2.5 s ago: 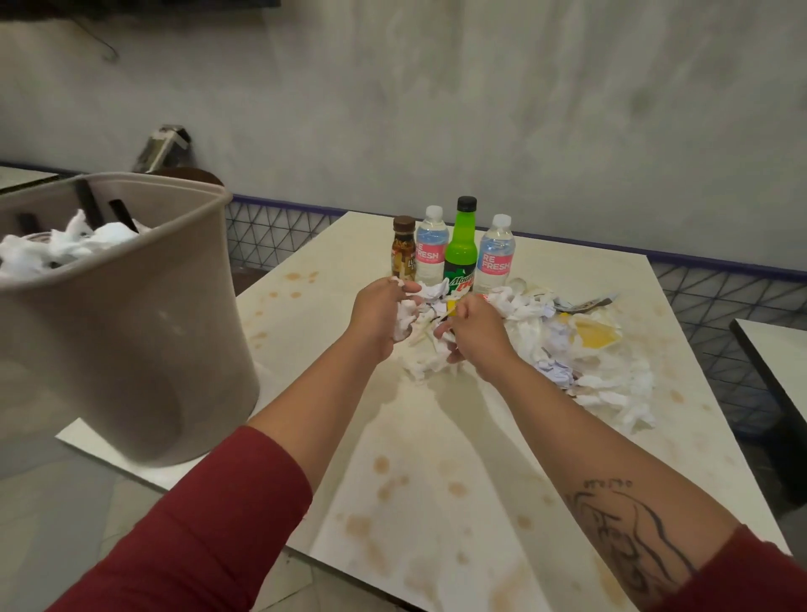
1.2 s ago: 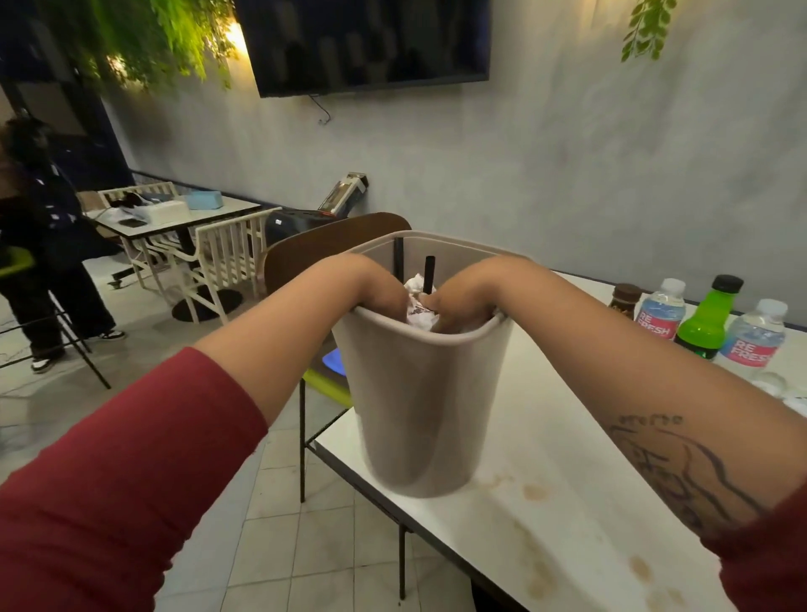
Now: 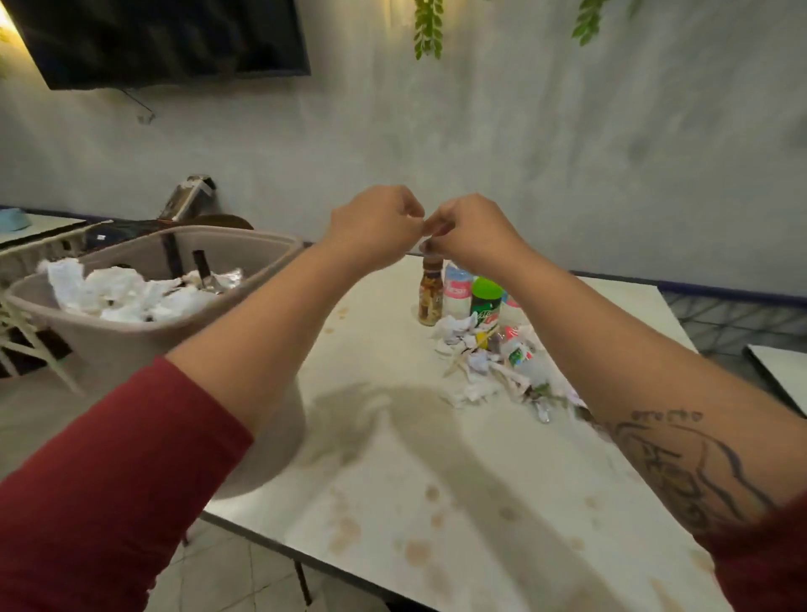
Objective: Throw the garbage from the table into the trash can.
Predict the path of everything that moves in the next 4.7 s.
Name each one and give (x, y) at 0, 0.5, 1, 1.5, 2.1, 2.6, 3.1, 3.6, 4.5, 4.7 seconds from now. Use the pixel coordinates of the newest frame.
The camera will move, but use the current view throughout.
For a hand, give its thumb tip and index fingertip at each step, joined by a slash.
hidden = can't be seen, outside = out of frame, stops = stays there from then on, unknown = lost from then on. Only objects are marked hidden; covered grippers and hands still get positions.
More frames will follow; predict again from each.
bunch of white tissues: (666, 424) (666, 424) (655, 421) (639, 434) (625, 406) (586, 406) (645, 432) (585, 373) (156, 255) (201, 273)
left hand: (421, 218)/(424, 209) (559, 346)/(563, 336) (587, 406)/(590, 397) (622, 422)/(606, 401) (645, 424)/(620, 412) (564, 381)/(551, 364) (560, 365)/(569, 393) (545, 333)/(560, 367) (162, 187)/(193, 204) (162, 231)/(183, 215)
right hand: (421, 245)/(417, 229) (594, 344)/(586, 331) (635, 421)/(667, 400) (668, 428)/(661, 421) (632, 405)/(633, 373) (597, 422)/(584, 417) (636, 452)/(647, 444) (586, 375)/(581, 364) (199, 199)/(194, 211) (196, 216)/(186, 215)

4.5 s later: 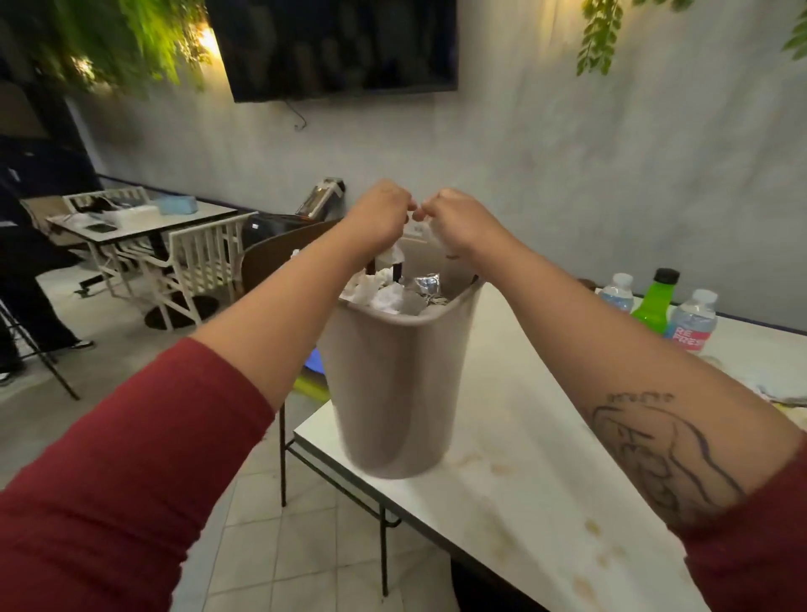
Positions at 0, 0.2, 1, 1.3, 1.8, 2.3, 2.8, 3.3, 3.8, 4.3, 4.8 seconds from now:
bunch of white tissues: (393, 256) (415, 274) stops
bunch of crumpled paper and tissue: (706, 438) (706, 438) (706, 438) (706, 438) (706, 438) (681, 429) (662, 416) (638, 416) (653, 393) (656, 397) (669, 402)
left hand: (400, 197)/(413, 213) (384, 234)/(396, 221) (532, 205)/(533, 208) (670, 255)/(657, 251) (667, 406)/(648, 388) (661, 455)/(631, 439) (617, 450)/(625, 444) (617, 442)/(617, 435) (623, 413)/(610, 408) (653, 393)/(635, 385) (637, 370)/(601, 357)
right hand: (426, 210)/(413, 219) (417, 224)/(402, 222) (567, 214)/(551, 208) (673, 261)/(657, 257) (709, 387)/(700, 375) (683, 425)/(656, 404) (647, 405)/(626, 391) (629, 410)/(620, 390) (657, 374)/(644, 366) (660, 385)/(633, 379) (706, 380)/(673, 367)

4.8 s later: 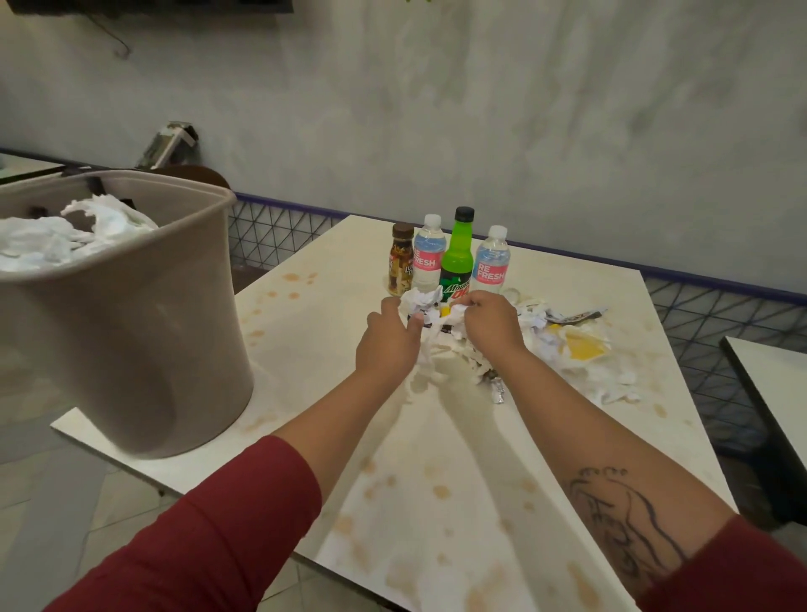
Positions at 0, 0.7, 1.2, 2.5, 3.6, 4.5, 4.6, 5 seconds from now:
bunch of crumpled paper and tissue: (436, 336) (320, 251) (123, 129) (142, 239) hidden hidden hidden hidden
wooden stick: hidden (405, 370) (405, 370) (405, 370) (405, 370) (435, 366) (433, 362) (425, 330)
small white bottle with green label: hidden hidden hidden hidden hidden (481, 337) (479, 336) (471, 314)
left hand: (417, 308)/(394, 300) (314, 212)/(319, 206) (49, 119)/(57, 106) (96, 221)/(96, 206) (422, 330)/(419, 323) (416, 361)/(415, 359) (415, 361)/(416, 358) (413, 336)/(411, 336)
right hand: (476, 311)/(455, 302) (290, 190)/(312, 207) (96, 82)/(111, 79) (85, 199)/(109, 164) (458, 311)/(454, 303) (486, 343)/(495, 317) (487, 346)/(496, 317) (460, 324)/(482, 299)

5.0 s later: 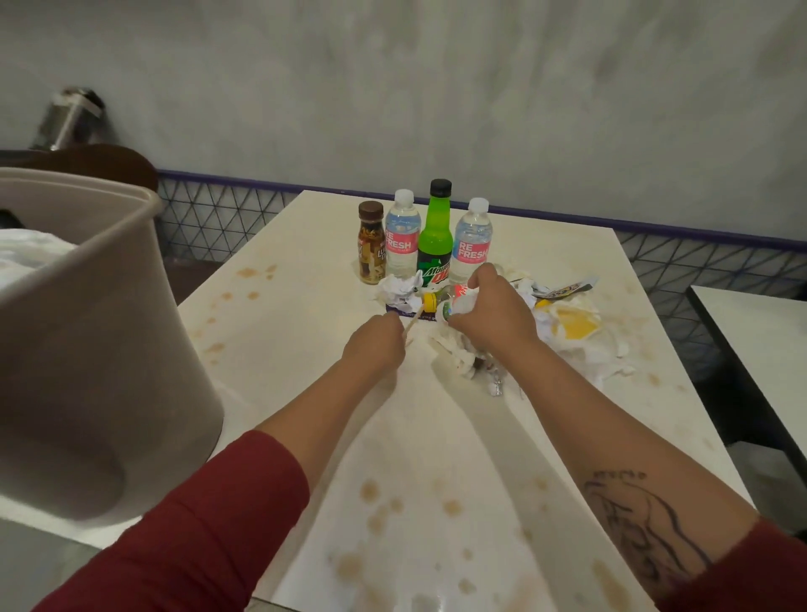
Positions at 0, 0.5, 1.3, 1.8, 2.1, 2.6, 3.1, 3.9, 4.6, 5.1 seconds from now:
wooden stick: (410, 324) (348, 296) outside outside outside outside outside stops
small white bottle with green label: (460, 304) (397, 277) outside (54, 257) (54, 282) (98, 297) (82, 241) stops
left hand: (397, 332)/(394, 331) (343, 278)/(345, 279) outside outside outside outside/(8, 322) outside (434, 244)/(436, 251) (492, 332)/(499, 335) (488, 345)/(492, 349)
right hand: (450, 316)/(470, 286) (380, 256)/(395, 229) outside outside/(22, 198) outside/(38, 242) (89, 300)/(99, 281) (37, 200)/(42, 191) (474, 250)/(468, 250) (529, 356)/(547, 323) (558, 345)/(550, 329)

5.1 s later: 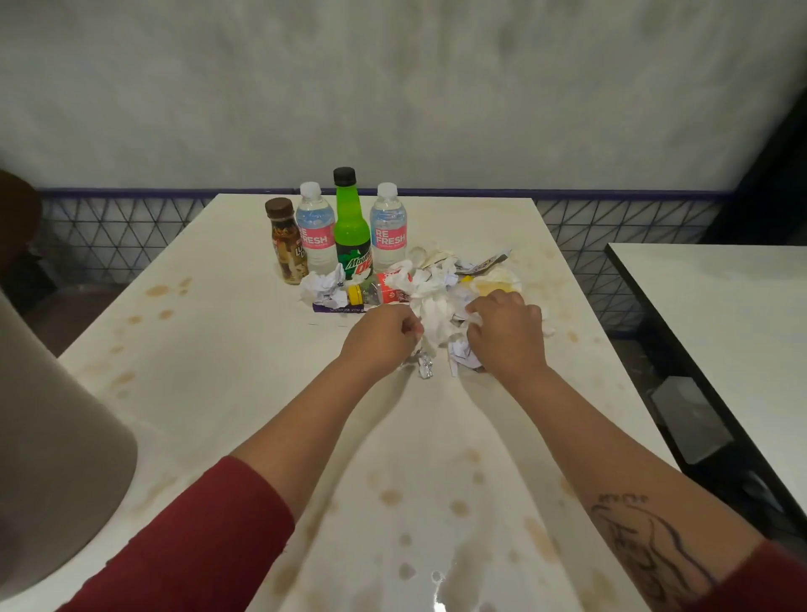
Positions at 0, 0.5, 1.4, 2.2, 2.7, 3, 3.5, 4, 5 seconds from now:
clear round plastic lid: (492, 290) (457, 286) (396, 321) (377, 326) (375, 316) (369, 297) (296, 262) outside outside
yellow wrapper: (492, 288) (492, 288) (492, 288) (476, 293) (492, 279) (480, 256) (374, 243) outside outside
left hand: (411, 329)/(416, 332) (422, 312)/(412, 292) (378, 307)/(378, 298) (360, 316)/(360, 306) (358, 305)/(356, 295) (347, 287)/(345, 274) (266, 235)/(269, 224) outside outside
right hand: (478, 319)/(471, 304) (490, 269)/(480, 257) (494, 287)/(495, 278) (481, 318)/(472, 285) (506, 257)/(479, 247) (490, 213)/(471, 208) (376, 190)/(355, 185) outside outside

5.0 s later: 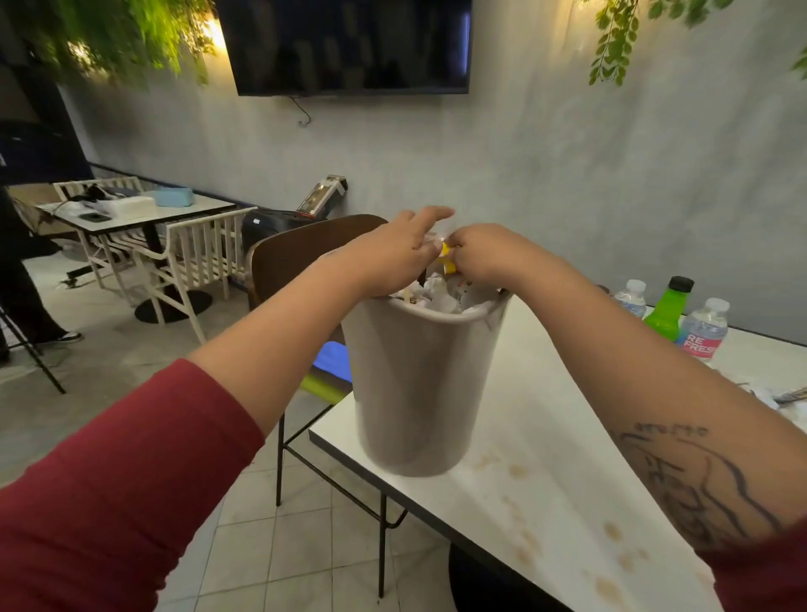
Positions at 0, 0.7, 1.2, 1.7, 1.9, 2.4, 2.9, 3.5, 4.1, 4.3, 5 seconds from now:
clear round plastic lid: (429, 262) (434, 275) (427, 294) (424, 285) (424, 285) (424, 285) hidden hidden hidden hidden hidden
yellow wrapper: (446, 257) (448, 273) (436, 295) (459, 278) (459, 278) (459, 278) hidden hidden hidden hidden hidden
crumpled bluish paper ball: (790, 488) (790, 488) (790, 488) (790, 488) (790, 488) (790, 488) (790, 488) (805, 497) (796, 464) (787, 455) (797, 446)
left hand: (442, 241)/(448, 211) (415, 295)/(434, 271) (401, 317)/(419, 301) (411, 242)/(409, 246) (484, 205)/(480, 212) (720, 303)/(709, 312) (768, 437)/(765, 439) outside outside/(786, 464) (788, 465)/(779, 455) outside
right hand: (458, 256)/(450, 262) (464, 286)/(470, 294) (466, 307)/(468, 313) (488, 243)/(486, 260) (535, 223)/(518, 232) (746, 316)/(721, 318) outside outside outside outside outside

